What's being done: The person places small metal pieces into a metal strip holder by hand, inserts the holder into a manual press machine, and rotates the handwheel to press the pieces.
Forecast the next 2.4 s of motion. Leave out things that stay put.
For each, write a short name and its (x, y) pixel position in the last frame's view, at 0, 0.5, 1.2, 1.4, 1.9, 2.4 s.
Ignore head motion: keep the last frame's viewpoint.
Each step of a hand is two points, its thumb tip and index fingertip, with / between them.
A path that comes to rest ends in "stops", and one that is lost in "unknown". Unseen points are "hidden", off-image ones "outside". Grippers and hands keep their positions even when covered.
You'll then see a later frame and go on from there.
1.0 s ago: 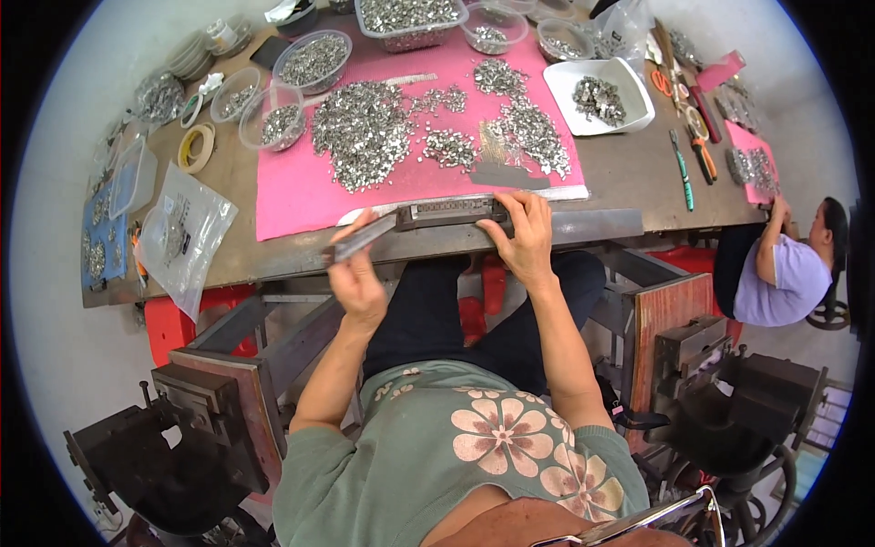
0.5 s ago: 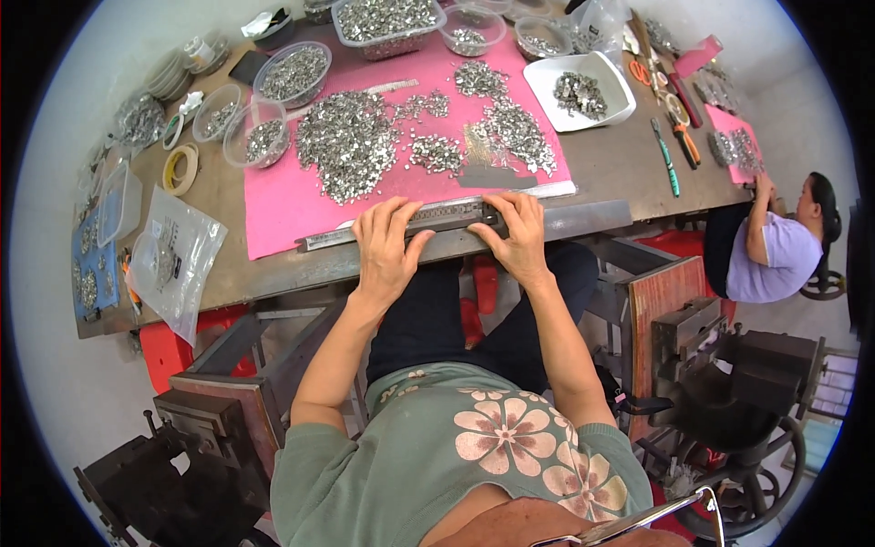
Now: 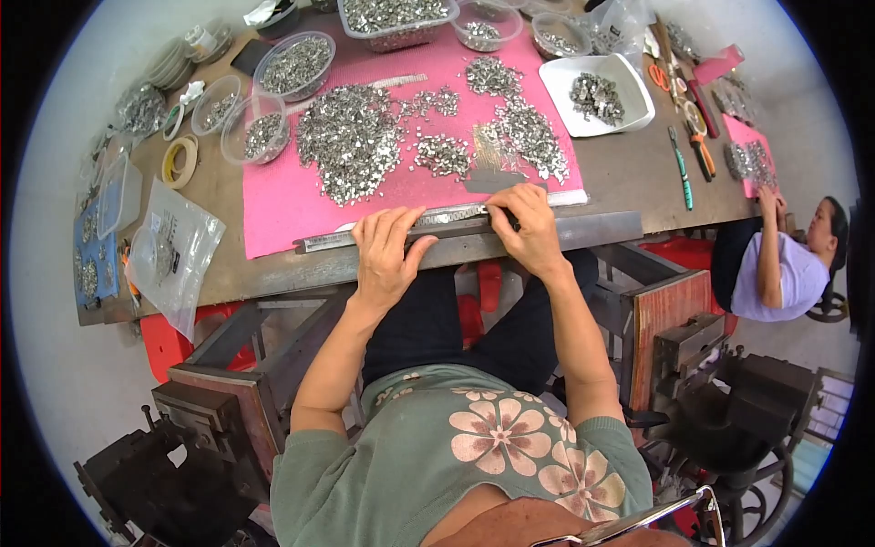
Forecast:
thin metal strip: (450, 215) (515, 160) (512, 187) (510, 189) (501, 194) (591, 122)
left hand: (431, 240)/(419, 208) (431, 240)/(422, 211) (509, 205)/(506, 172) (503, 199)/(506, 180) (490, 198)/(496, 185) (488, 211)/(488, 182)
right hand: (494, 209)/(493, 205) (544, 146)/(542, 141) (532, 175)/(524, 179) (531, 180)/(525, 184) (524, 190)/(519, 193) (602, 105)/(597, 105)

